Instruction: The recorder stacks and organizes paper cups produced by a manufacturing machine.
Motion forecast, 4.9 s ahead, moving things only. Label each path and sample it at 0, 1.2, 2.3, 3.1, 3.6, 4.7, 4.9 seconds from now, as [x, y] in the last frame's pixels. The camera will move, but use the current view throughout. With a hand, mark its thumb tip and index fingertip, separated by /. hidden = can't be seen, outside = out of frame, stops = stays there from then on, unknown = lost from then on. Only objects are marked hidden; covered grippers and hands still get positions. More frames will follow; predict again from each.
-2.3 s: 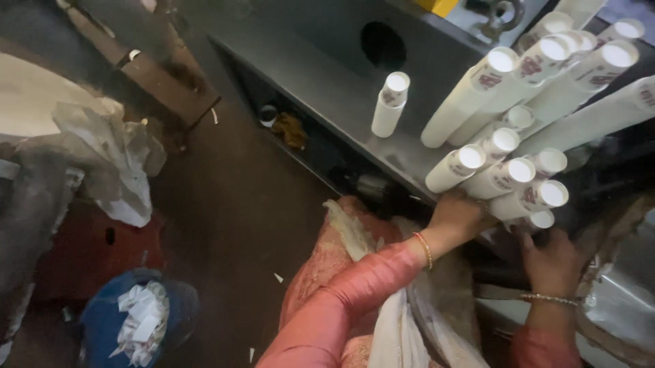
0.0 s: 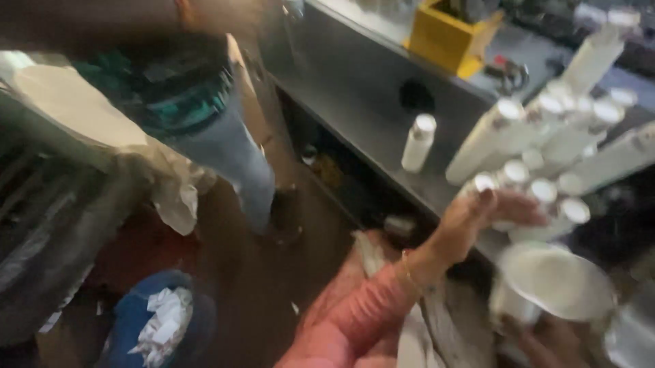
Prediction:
stack of white paper cups: [537, 286] [507, 291] [533, 196] [553, 194] [574, 247] [515, 202] [515, 202]
stack of white paper cups: hidden hidden hidden [493, 207] [533, 177] stops
left hand: [488, 196]/[520, 210] [460, 340]/[473, 331] [471, 226]/[464, 229] [493, 228]/[490, 241] [493, 234]/[481, 233] [492, 221]/[487, 231] [494, 223]/[490, 234]
right hand: [495, 334]/[507, 316] [582, 270]/[552, 239] [494, 215]/[514, 199] [517, 215]/[546, 195] [538, 255]/[569, 247] [502, 215]/[531, 197] [498, 215]/[528, 195]

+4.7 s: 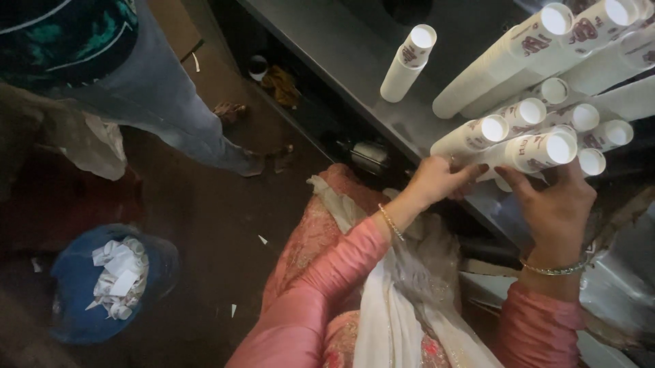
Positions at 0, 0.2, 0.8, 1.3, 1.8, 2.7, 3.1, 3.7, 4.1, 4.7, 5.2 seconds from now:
stack of white paper cups: [522, 153] [521, 153] [504, 141] [504, 141] [504, 141] [504, 141] [504, 141] [471, 169] [460, 266] [524, 308] hidden
short stack of paper cups: [585, 164] [585, 164] [552, 191] [570, 192] stops
clear plastic sleeve: hidden hidden hidden [624, 219] [616, 262] [526, 262] [489, 247] [525, 172] [461, 261] [522, 307] hidden
left hand: [483, 168]/[473, 177] [484, 170]/[475, 180] [478, 198]/[462, 203] [605, 214]/[607, 209] [620, 236]/[613, 235] [495, 213]/[500, 206] [500, 242]/[485, 236] [451, 157]/[451, 156] [482, 185]/[488, 179] [488, 265]/[489, 252] [486, 220]/[486, 220]
right hand: [500, 166]/[538, 143] [494, 166]/[534, 141] [522, 201]/[553, 194] [611, 227]/[623, 227] outside/[648, 299] [518, 239]/[515, 230] [496, 210]/[500, 213] [486, 167]/[492, 162] [513, 209]/[511, 205] [511, 315]/[515, 301] [629, 232]/[639, 232]

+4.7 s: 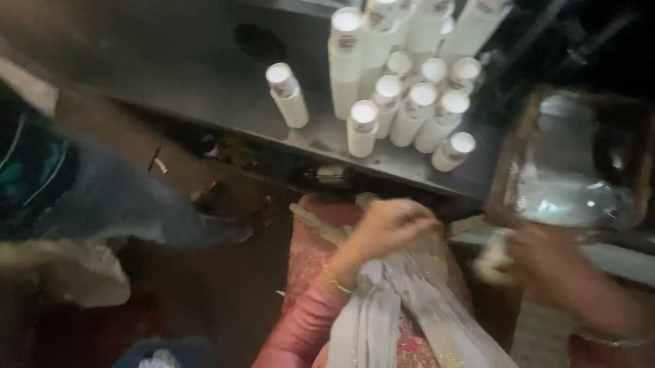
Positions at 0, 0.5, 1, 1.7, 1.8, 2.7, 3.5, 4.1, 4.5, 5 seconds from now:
stack of white paper cups: [442, 121] [442, 121] [442, 121] [442, 121] [442, 121] [425, 153] [421, 225] hidden hidden hidden
clear plastic sleeve: hidden [584, 158] [490, 214] [449, 218] [455, 225] [452, 171] [439, 204] hidden hidden hidden
clear plastic sleeve: hidden hidden hidden hidden hidden hidden hidden hidden [561, 162] [476, 221]
left hand: [437, 232]/[436, 221] [421, 194]/[423, 194] [461, 202]/[464, 189] [431, 188]/[437, 202] [450, 198]/[450, 207] [408, 139]/[409, 138] [435, 196]/[442, 177] [409, 171]/[412, 175] [405, 177]/[406, 185] [453, 200]/[455, 198]
right hand: [489, 269]/[488, 254] [571, 149]/[580, 146] [505, 211]/[503, 212] [452, 192]/[447, 196] [449, 196]/[452, 195] [462, 128]/[453, 136] [463, 170]/[468, 164] [613, 186]/[602, 191] [570, 130]/[564, 129] [486, 207]/[473, 213]

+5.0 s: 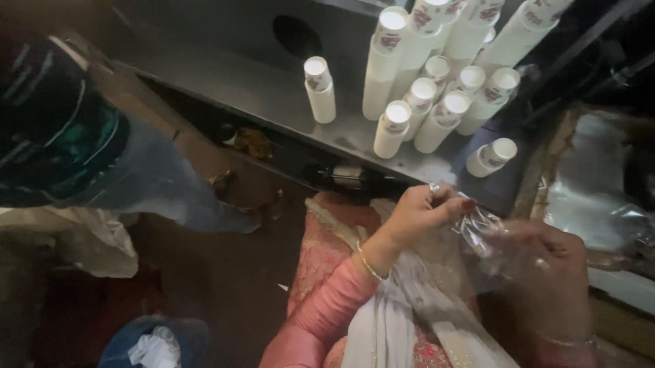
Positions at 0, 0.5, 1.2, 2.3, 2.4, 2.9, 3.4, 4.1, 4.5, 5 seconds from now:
stack of white paper cups: [442, 122] [442, 122] [448, 118] [430, 274] [475, 267] hidden hidden hidden hidden hidden
stack of white paper cups: [417, 105] [417, 105] [417, 105] [417, 105] [417, 105] [417, 105] [417, 105] [417, 105] [403, 120] [404, 158]
clear plastic sleeve: [486, 237] [479, 240] [492, 86] [430, 277] [474, 267] hidden hidden hidden hidden hidden
clear plastic sleeve: hidden hidden hidden hidden hidden [574, 190] [499, 236] [435, 250] [412, 230] [412, 253]
left hand: [464, 215]/[465, 213] [444, 197]/[453, 195] [443, 123]/[445, 116] [470, 261]/[462, 237] [468, 257]/[462, 240] [429, 201]/[427, 198] [474, 209]/[474, 192] [411, 203]/[425, 213] [397, 201]/[397, 206] [400, 223]/[401, 220]
right hand: [498, 224]/[485, 229] [478, 200]/[467, 208] [474, 104]/[475, 98] [478, 259]/[481, 247] [499, 282]/[503, 266] [586, 166]/[583, 156] [519, 213]/[523, 210] [461, 233]/[464, 229] [421, 116]/[432, 108] [420, 162]/[436, 149]

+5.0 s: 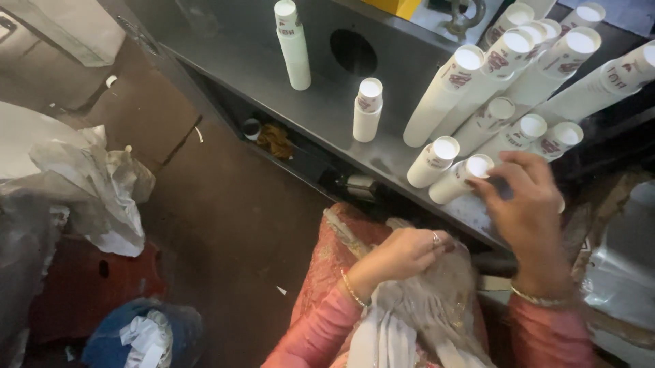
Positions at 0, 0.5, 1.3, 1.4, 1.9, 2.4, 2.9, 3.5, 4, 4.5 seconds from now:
stack of white paper cups: [461, 179] [461, 170] [452, 184] [449, 185] [470, 174] [461, 210] [450, 254] hidden hidden hidden
stack of white paper cups: [514, 138] [514, 138] [514, 138] [514, 138] [514, 138] [514, 138] [514, 138] [514, 138] [493, 124] [456, 159]
clear plastic sleeve: [445, 276] [459, 261] [452, 219] [444, 226] [472, 197] hidden hidden hidden hidden hidden
left hand: [438, 243]/[439, 240] [447, 226]/[461, 209] [433, 184]/[434, 181] [432, 180]/[431, 179] unknown
right hand: [475, 186]/[495, 176] [490, 248]/[487, 248] [472, 166]/[469, 162] [471, 166]/[470, 161] [480, 166]/[481, 166] unknown

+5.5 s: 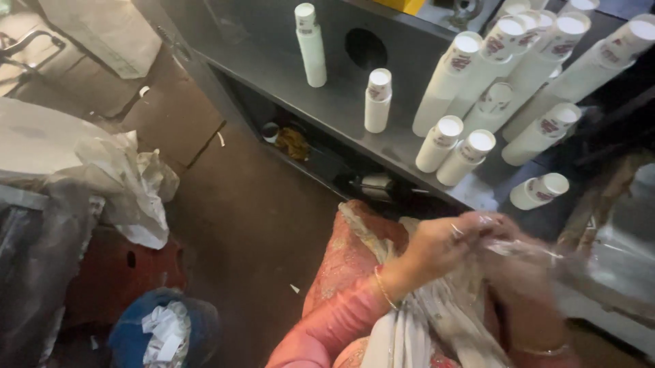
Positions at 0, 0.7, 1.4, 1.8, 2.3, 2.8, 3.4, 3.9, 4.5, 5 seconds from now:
stack of white paper cups: [466, 157] [466, 157] [454, 238] [482, 268] outside hidden hidden hidden hidden hidden
stack of white paper cups: [540, 134] [540, 134] [540, 134] [540, 134] [540, 134] [515, 146] [452, 169] [458, 162] stops
clear plastic sleeve: [517, 256] [499, 259] [456, 257] [492, 253] outside hidden hidden hidden hidden hidden
clear plastic sleeve: hidden hidden hidden hidden hidden hidden hidden [628, 231] [560, 234] [502, 267]
left hand: [465, 226]/[473, 214] [478, 273]/[480, 265] [445, 208]/[447, 203] [483, 247]/[491, 233] [444, 193]/[443, 194] [429, 176]/[415, 158] [418, 177]/[413, 160] [394, 191]/[394, 183] [500, 213]/[495, 209] [489, 231]/[489, 224]
right hand: [514, 255]/[492, 242] [467, 209]/[470, 216] [479, 205]/[479, 195] [529, 219]/[531, 220] [599, 333]/[615, 329] [513, 139]/[538, 134] [453, 163]/[472, 154] [632, 211]/[635, 206] [582, 236]/[584, 232] [482, 260]/[481, 236]

